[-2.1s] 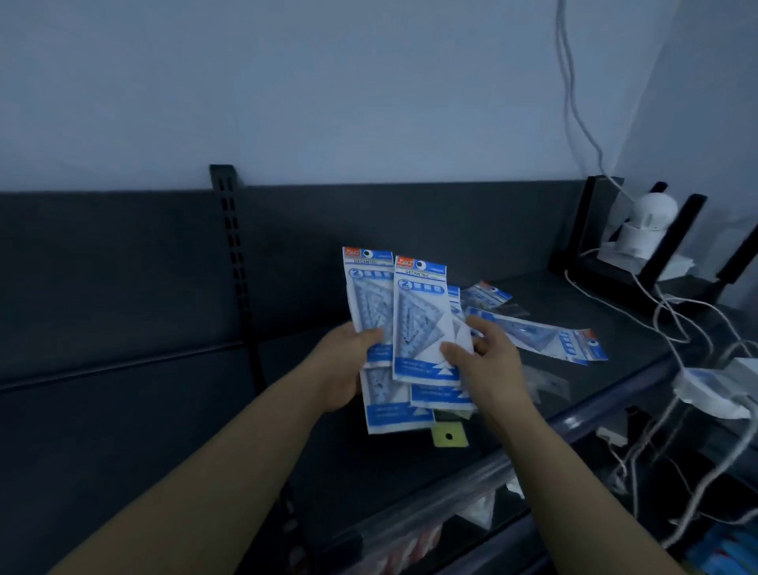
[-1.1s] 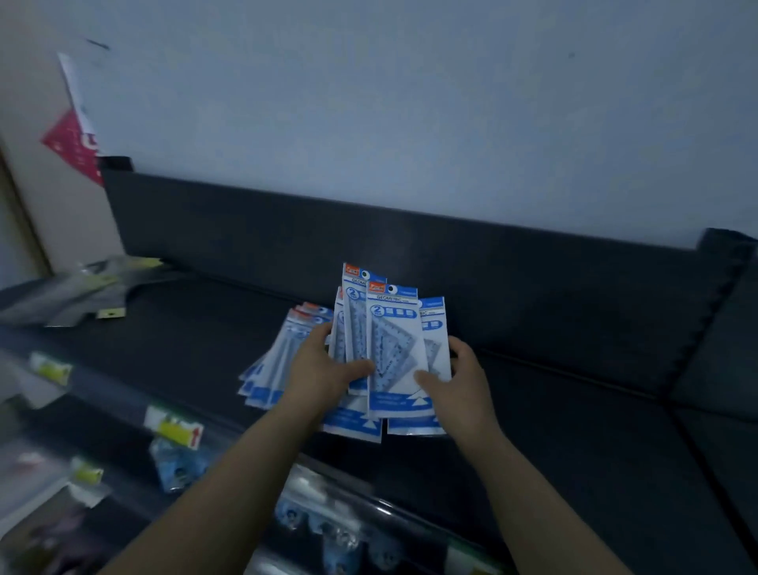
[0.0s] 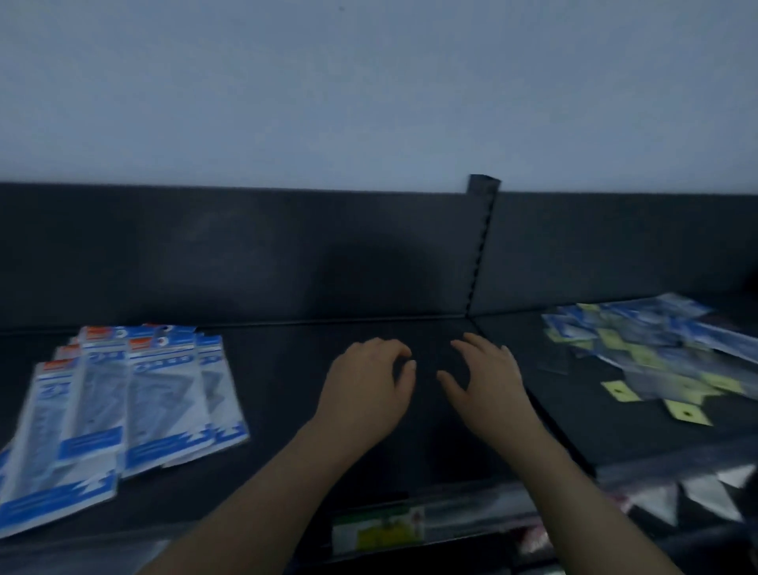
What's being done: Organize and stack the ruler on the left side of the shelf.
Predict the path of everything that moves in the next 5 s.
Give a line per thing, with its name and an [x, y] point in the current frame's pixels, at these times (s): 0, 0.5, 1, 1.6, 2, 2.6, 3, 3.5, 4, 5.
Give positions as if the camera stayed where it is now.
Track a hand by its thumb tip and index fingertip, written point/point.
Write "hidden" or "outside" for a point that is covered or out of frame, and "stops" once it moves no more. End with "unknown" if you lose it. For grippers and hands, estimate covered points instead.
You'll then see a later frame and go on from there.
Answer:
narrow bunch of clear yellow-tab rulers: [616, 347] [616, 347] [616, 347] [620, 353] [592, 329] [577, 345] [575, 350] [585, 354] [581, 357] [565, 357]
wide bunch of clear yellow-tab rulers: [667, 385] [667, 385] [667, 385] [667, 385] [669, 377] [667, 377] [668, 383] [684, 396] [674, 393] [634, 387]
left hand: [415, 354]/[412, 343] [586, 347]/[569, 334] [552, 348]/[541, 347] [651, 371]/[586, 335] [589, 337]/[578, 333] [584, 351]/[555, 340] [585, 357]/[553, 347] [587, 360]/[570, 356] [587, 363]/[562, 359] [569, 364]/[558, 358]
right hand: [437, 364]/[450, 330] [637, 358]/[644, 342] [652, 362]/[645, 346] [698, 365]/[686, 364] [673, 371]/[675, 356] [650, 371]/[658, 362] [655, 375]/[662, 374] [658, 383]/[652, 349] [663, 376]/[648, 373] [622, 371]/[611, 353]

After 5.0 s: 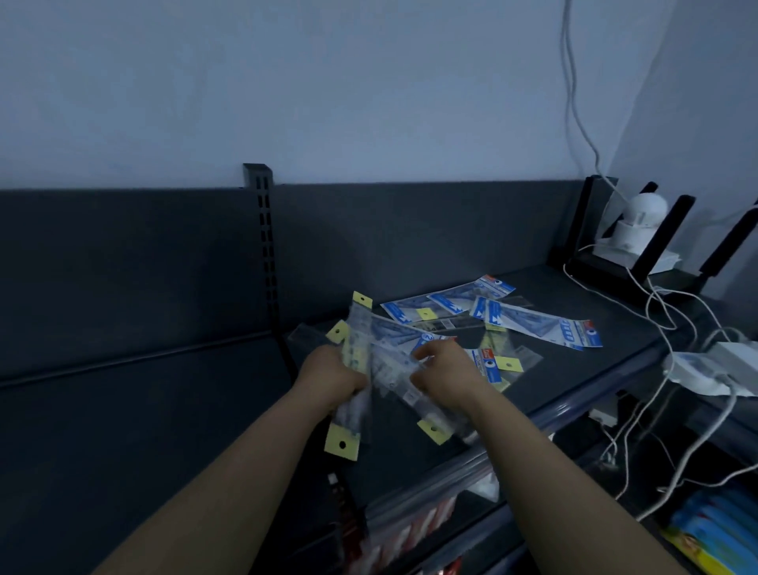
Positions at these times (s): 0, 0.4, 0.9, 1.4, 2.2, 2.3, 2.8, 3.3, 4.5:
narrow bunch of clear yellow-tab rulers: [353, 373] [346, 374] [276, 385] [31, 494] hidden hidden hidden hidden hidden
wide bunch of clear yellow-tab rulers: [420, 395] [402, 403] [344, 394] [133, 461] hidden hidden hidden hidden hidden
left hand: [365, 378]/[353, 373] [355, 380]/[351, 371] [289, 383]/[284, 375] [64, 471]/[51, 464] unknown
right hand: [416, 376]/[411, 356] [374, 378]/[387, 381] [339, 377]/[348, 388] [145, 449]/[148, 455] unknown

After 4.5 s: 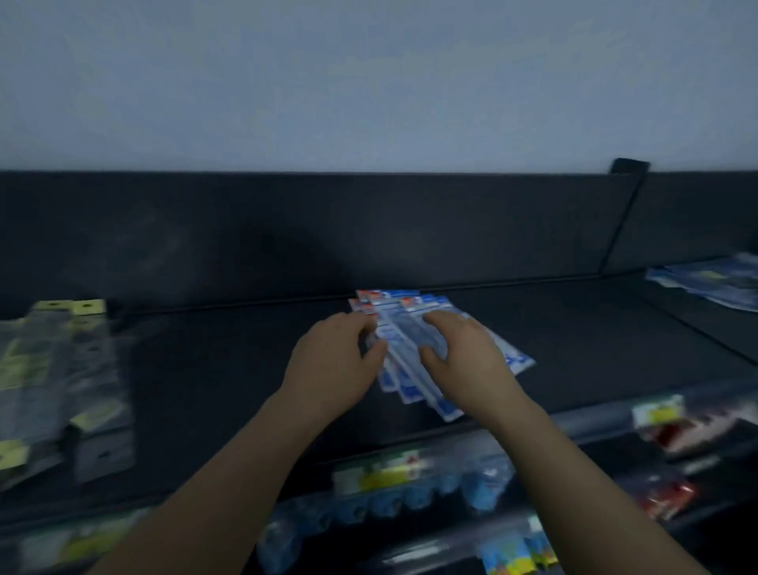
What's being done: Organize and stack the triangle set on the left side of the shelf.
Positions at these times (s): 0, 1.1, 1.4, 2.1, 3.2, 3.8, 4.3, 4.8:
fanned bunch of blue triangle set packs: hidden [739, 289] [739, 289] [743, 293] outside [719, 277] [627, 283] [512, 323]
left hand: [385, 337]/[378, 321] [709, 286]/[699, 284] [716, 283]/[699, 268] [754, 300]/[691, 283] [742, 284]/[754, 275] [688, 273]/[688, 270] [606, 281]/[588, 273] [488, 321]/[462, 310]
right hand: [425, 345]/[424, 323] outside outside outside outside [722, 269]/[716, 267] [622, 274]/[617, 274] [503, 313]/[509, 315]

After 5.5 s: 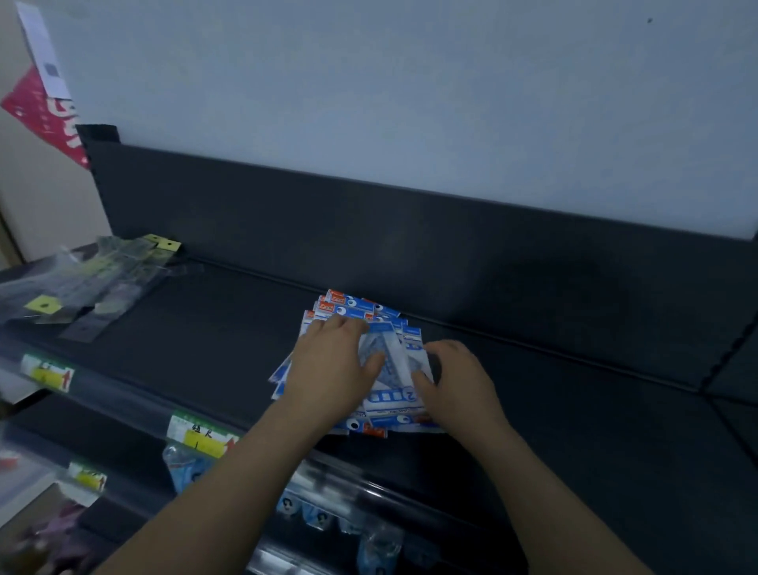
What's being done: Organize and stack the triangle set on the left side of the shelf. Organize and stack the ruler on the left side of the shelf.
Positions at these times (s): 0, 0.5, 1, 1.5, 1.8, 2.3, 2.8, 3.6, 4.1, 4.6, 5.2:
fanned bunch of blue triangle set packs: [386, 370] [371, 345] stops
left hand: [384, 343]/[368, 317] [654, 454]/[630, 415] outside outside outside outside outside outside outside outside outside
right hand: [416, 369]/[422, 348] [671, 469]/[688, 436] outside outside outside outside outside outside outside outside outside

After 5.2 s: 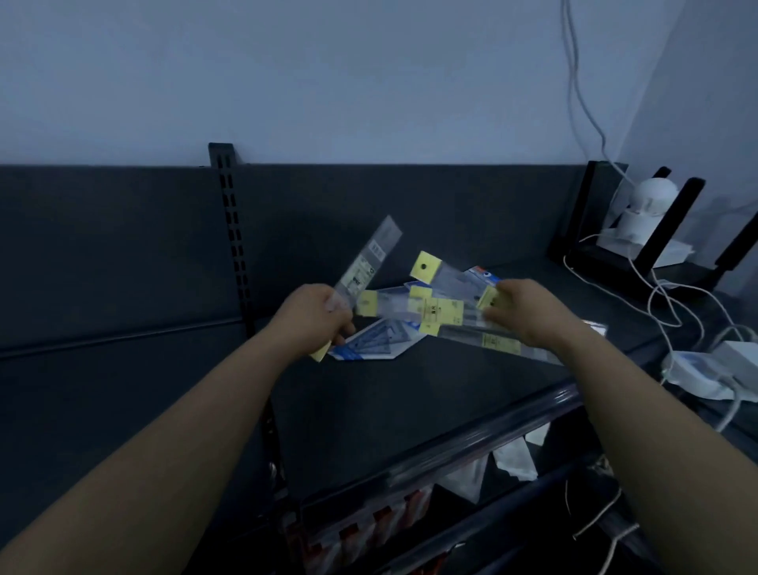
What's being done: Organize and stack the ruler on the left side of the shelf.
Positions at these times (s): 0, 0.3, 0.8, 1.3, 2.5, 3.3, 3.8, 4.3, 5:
clear ruler in yellow-tab sleeve: [356, 282] [377, 317] [375, 314] [365, 325] hidden hidden hidden hidden hidden
bunch of clear rulers with yellow labels: [480, 314] [490, 335] [477, 343] [413, 321] hidden hidden hidden hidden hidden
left hand: [345, 313]/[347, 321] [372, 324]/[368, 340] [370, 322]/[363, 333] [377, 326]/[387, 335] unknown
right hand: [486, 311]/[498, 313] [496, 341]/[503, 340] [474, 354]/[476, 340] [417, 317]/[410, 321] unknown

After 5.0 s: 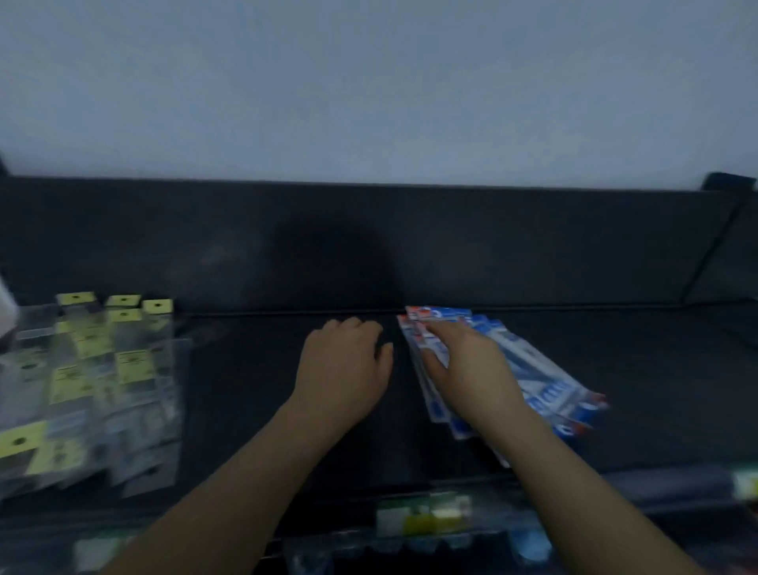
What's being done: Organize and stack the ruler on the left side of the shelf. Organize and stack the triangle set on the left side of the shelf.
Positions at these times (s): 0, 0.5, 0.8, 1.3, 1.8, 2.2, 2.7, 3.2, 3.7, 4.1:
left hand: [392, 338]/[379, 330] [687, 365]/[657, 355] outside outside outside outside outside outside outside outside
right hand: [422, 348]/[425, 327] [716, 387]/[707, 363] outside outside outside outside outside outside outside outside

